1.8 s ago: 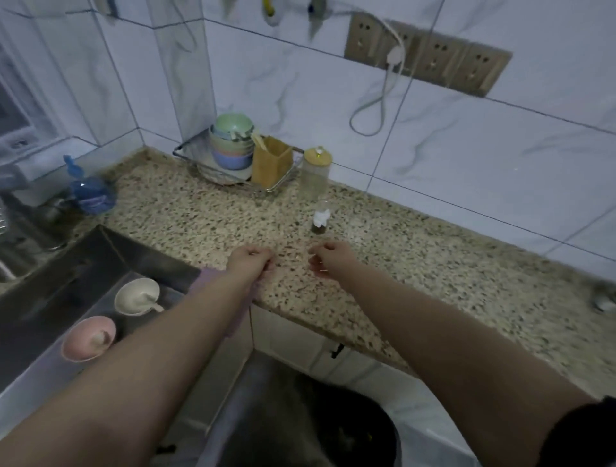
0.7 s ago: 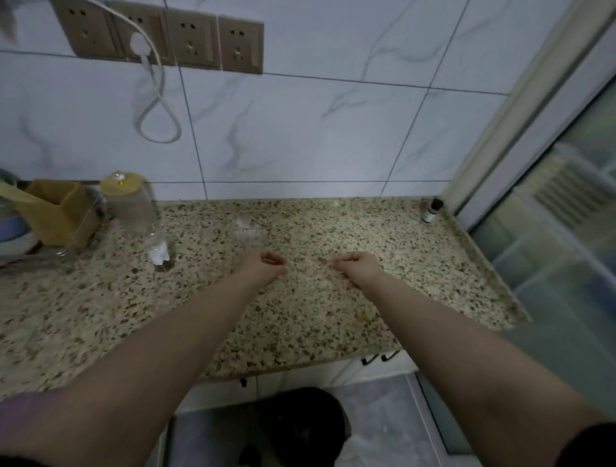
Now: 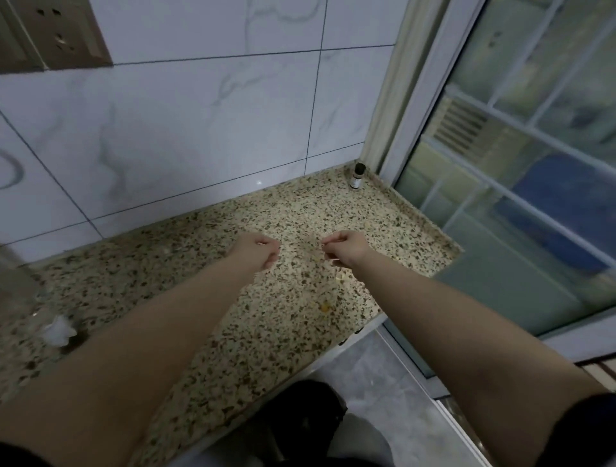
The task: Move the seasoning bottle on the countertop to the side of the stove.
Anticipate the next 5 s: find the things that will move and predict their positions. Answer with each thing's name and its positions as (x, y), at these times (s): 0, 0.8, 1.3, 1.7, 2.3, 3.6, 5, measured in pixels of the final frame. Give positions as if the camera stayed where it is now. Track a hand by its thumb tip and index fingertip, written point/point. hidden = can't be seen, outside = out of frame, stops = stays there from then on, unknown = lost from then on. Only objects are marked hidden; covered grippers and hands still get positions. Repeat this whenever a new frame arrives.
small black-capped seasoning bottle: (357, 175) (357, 175) (356, 175) (328, 180) (237, 272) hidden hidden
left hand: (274, 250)/(277, 249) (354, 198)/(352, 198) (353, 194)/(350, 196) (330, 198)/(326, 199) (252, 299)/(237, 308) unknown
right hand: (326, 250)/(325, 247) (360, 196)/(361, 193) (351, 173)/(350, 171) (323, 176)/(323, 174) (226, 273)/(227, 268) unknown

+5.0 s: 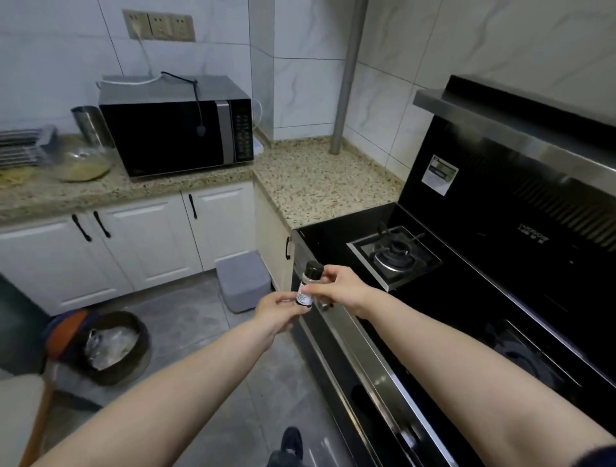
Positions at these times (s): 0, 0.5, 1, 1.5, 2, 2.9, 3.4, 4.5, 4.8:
small black-capped seasoning bottle: (308, 284) (297, 220) (302, 197) (342, 190) (363, 185) (398, 182) (400, 180) stops
left hand: (311, 307)/(304, 296) (277, 230)/(275, 226) (280, 189)/(282, 187) (318, 177)/(319, 181) (339, 178)/(342, 180) (366, 176)/(369, 176) (364, 176)/(368, 175) (400, 182)/(401, 182) (418, 219)/(420, 219)
right hand: (301, 293)/(312, 289) (291, 223)/(303, 218) (292, 195)/(302, 194) (334, 186)/(345, 187) (358, 181)/(365, 181) (405, 177)/(404, 177) (407, 172)/(408, 174) (403, 201)/(408, 200) (412, 248)/(417, 246)

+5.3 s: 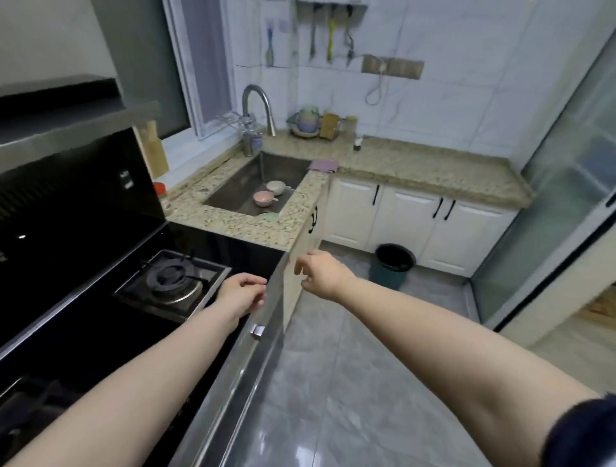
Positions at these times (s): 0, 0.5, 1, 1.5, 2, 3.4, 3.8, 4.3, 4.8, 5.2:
clear glass spice jar with white label: (358, 143) (358, 143) (358, 143) (358, 143) (358, 143) (358, 142) (349, 138) (313, 135) (291, 141) (272, 163)
left hand: (261, 287)/(266, 283) (337, 259)/(341, 255) (357, 217)/(360, 216) (375, 176)/(377, 177) (355, 154)/(358, 154) (346, 138)/(347, 139) (339, 135)/(341, 134) (316, 137)/(310, 135) (304, 141)/(296, 142) (289, 161)/(282, 162)
right hand: (305, 281)/(298, 273) (378, 270)/(369, 259) (389, 231)/(383, 218) (400, 185)/(391, 179) (384, 165)/(379, 162) (356, 139)/(357, 138) (349, 135)/(348, 134) (316, 130)/(314, 127) (298, 132)/(295, 132) (282, 153)/(276, 155)

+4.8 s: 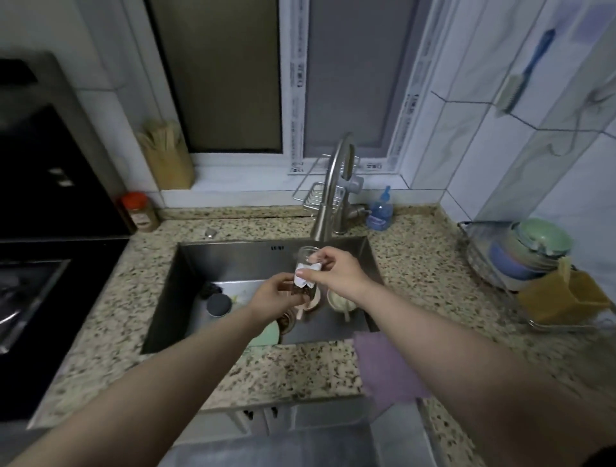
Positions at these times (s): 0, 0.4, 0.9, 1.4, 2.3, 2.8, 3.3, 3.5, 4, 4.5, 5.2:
clear glass spice jar with white label: (306, 273) (133, 291) outside outside outside outside outside outside outside outside outside
left hand: (309, 299)/(303, 284) (136, 318)/(132, 306) outside outside outside outside outside outside outside outside outside
right hand: (296, 276)/(310, 267) (112, 295)/(142, 285) outside outside outside outside outside outside outside outside outside

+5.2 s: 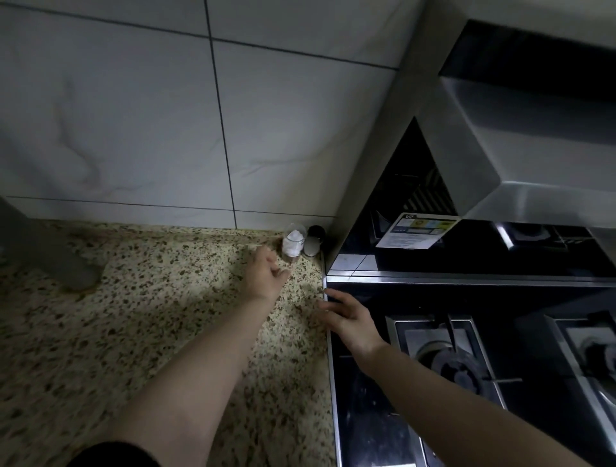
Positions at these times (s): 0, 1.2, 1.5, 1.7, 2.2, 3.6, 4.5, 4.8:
left hand: (289, 272)/(275, 264) outside outside outside outside outside outside outside
right hand: (320, 313)/(322, 294) outside outside outside outside outside outside outside

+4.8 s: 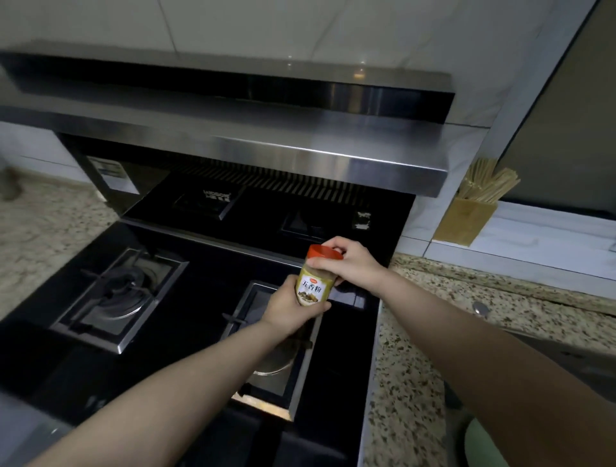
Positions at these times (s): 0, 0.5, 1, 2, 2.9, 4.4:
red-lidded five-spice jar: (317, 275) (78, 318) outside outside (27, 201) (34, 174)
left hand: (329, 304)/(309, 286) (116, 339)/(101, 323) outside outside (51, 224)/(47, 209) (56, 201)/(55, 200)
right hand: (307, 263)/(318, 255) (65, 307)/(94, 272) outside outside (35, 224)/(55, 211) (46, 216)/(60, 211)

